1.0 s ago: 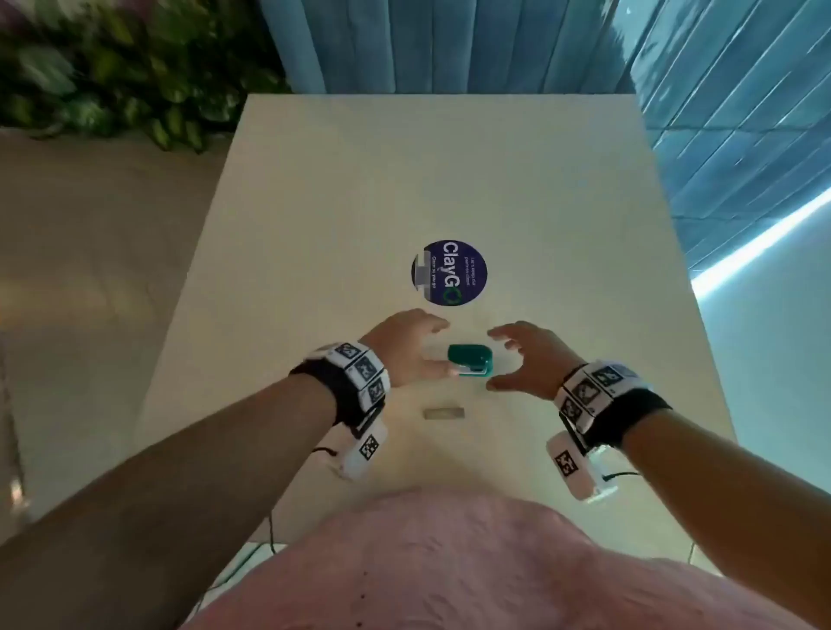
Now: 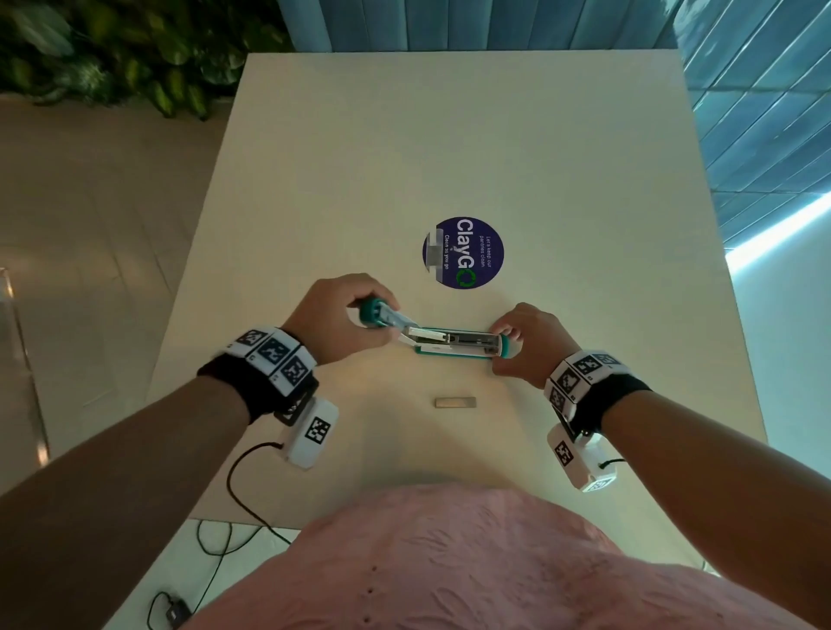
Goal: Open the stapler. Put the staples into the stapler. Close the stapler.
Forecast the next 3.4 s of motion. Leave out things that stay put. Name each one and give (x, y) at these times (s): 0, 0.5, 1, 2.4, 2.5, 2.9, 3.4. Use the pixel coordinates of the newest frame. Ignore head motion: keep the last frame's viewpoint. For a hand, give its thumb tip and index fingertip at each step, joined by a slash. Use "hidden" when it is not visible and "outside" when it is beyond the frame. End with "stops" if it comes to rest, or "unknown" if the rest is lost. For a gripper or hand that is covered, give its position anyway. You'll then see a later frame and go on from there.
teal and white stapler: (441, 338) (426, 341) stops
strip of metal staples: (454, 403) (454, 403) (454, 403) (481, 338) (481, 338) (474, 341) (474, 341)
left hand: (396, 334)/(397, 310) (366, 350)/(374, 336) (369, 350)/(375, 333) (366, 350)/(376, 335) (366, 350)/(376, 335) (368, 352)/(375, 331) (358, 337)/(359, 307)
right hand: (492, 367)/(489, 341) (491, 367)/(489, 340) (452, 419)/(444, 388) (470, 337)/(465, 336) (469, 336)/(464, 336) (476, 368)/(479, 319) (488, 363)/(488, 334)

